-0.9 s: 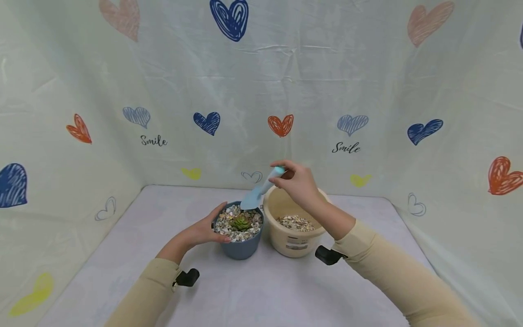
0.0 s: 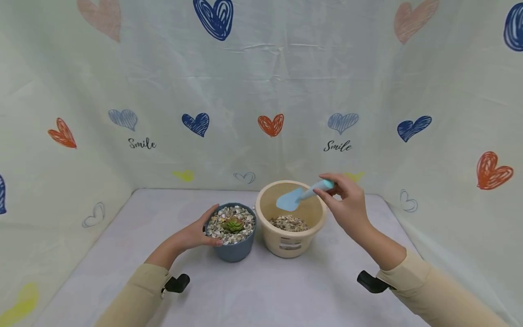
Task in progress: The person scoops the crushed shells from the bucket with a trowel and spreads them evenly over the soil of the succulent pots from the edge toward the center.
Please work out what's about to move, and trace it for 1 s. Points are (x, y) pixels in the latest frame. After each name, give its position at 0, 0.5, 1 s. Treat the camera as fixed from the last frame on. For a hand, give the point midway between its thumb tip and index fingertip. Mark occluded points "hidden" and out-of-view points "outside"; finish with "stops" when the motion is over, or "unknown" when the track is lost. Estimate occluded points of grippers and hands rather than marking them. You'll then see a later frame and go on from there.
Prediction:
light blue plastic trowel: (303, 195) (306, 214) (307, 223)
right hand: (315, 187) (317, 207) (312, 216)

